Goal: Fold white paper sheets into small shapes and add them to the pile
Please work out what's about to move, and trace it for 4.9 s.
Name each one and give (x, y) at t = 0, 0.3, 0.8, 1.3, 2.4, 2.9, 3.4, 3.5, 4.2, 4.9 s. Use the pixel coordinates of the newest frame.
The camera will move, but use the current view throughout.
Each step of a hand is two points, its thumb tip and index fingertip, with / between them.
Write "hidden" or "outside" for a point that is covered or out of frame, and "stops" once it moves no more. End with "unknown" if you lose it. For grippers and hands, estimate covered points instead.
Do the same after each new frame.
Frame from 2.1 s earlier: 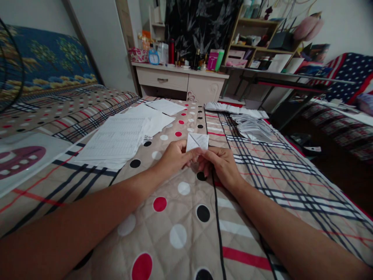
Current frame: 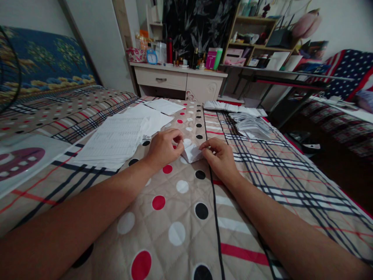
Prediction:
folded white paper boat: (192, 152) (192, 153) (193, 154) (195, 151) (194, 150) (193, 143) (192, 139) (196, 140) (198, 141) (199, 143)
left hand: (179, 142)/(183, 142) (184, 158)/(188, 158) (190, 161)/(183, 156) (191, 152)/(179, 155) (188, 145)/(182, 138) (204, 153)/(198, 151) (196, 143)/(193, 150) (199, 145)/(196, 152) (195, 143)/(195, 153) (195, 144)/(196, 157)
right hand: (206, 151)/(200, 150) (198, 158)/(200, 154) (199, 160)/(204, 158) (200, 153)/(211, 157) (201, 149)/(212, 156) (203, 146)/(214, 153) (196, 148)/(206, 139) (195, 148)/(200, 151) (205, 141)/(206, 151) (220, 135)/(220, 153)

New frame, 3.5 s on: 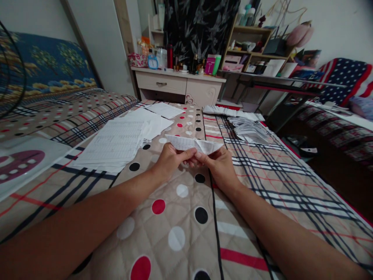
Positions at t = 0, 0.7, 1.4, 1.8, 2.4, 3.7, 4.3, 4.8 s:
folded white paper boat: (195, 145) (197, 145) (198, 147) (188, 146) (189, 154) (204, 156) (195, 154) (194, 156)
left hand: (198, 150)/(196, 156) (194, 147)/(195, 157) (195, 149)/(195, 161) (179, 132)/(182, 144) (191, 147)/(191, 137) (203, 174)/(205, 159) (193, 154)/(197, 136) (185, 153)/(185, 153)
right hand: (194, 153)/(199, 155) (204, 146)/(205, 156) (219, 140)/(219, 157) (202, 155)/(201, 167) (193, 159)/(196, 168) (206, 151)/(207, 155) (206, 154)/(196, 149) (205, 154)/(208, 159)

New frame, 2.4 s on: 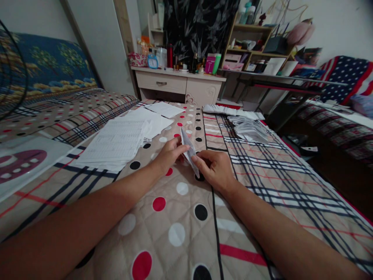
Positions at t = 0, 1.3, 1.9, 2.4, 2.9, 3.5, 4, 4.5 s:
folded white paper boat: (189, 152) (204, 154) (195, 153) (194, 155) (194, 154) (190, 154) (223, 145) (254, 138)
left hand: (191, 145)/(191, 136) (203, 172)/(205, 157) (193, 153)/(197, 134) (185, 152)/(185, 152) (180, 149)/(185, 148) (183, 151)/(185, 148) (183, 154)/(191, 141) (185, 152)/(192, 147)
right hand: (193, 157)/(196, 166) (206, 149)/(207, 154) (206, 152)/(196, 148) (205, 152)/(208, 157) (207, 151)/(206, 154) (202, 155)/(198, 156) (241, 140)/(236, 139) (265, 140)/(263, 140)

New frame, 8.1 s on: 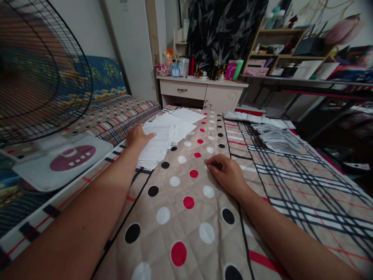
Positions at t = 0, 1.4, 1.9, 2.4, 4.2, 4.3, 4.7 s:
left hand: (154, 134)/(144, 126) (171, 149)/(164, 137) (168, 145)/(165, 140) unknown

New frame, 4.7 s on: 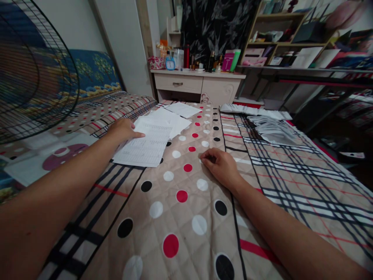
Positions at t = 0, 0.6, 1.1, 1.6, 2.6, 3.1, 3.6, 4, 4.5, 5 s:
white lined paper sheets: (145, 142) (190, 152) (193, 155) (195, 154) (193, 156) (193, 151) stops
left hand: (144, 136)/(134, 129) (182, 137)/(179, 134) (184, 142)/(180, 129) (183, 142)/(180, 129) (184, 142)/(180, 130) stops
right hand: (205, 160)/(201, 159) (231, 146)/(230, 140) unknown

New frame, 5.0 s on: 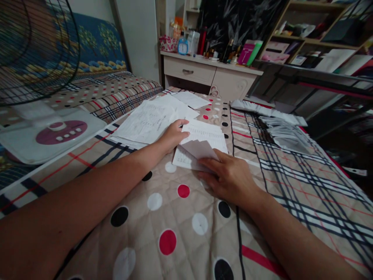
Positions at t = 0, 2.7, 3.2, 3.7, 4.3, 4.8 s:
white lined paper sheets: (201, 146) (204, 143) (203, 144) (203, 143) (206, 142) (207, 141)
right hand: (203, 171)/(200, 164) (200, 167)/(203, 171) (201, 166)/(202, 168) (202, 168)/(193, 158) (203, 164)/(202, 168) (204, 162)/(206, 166)

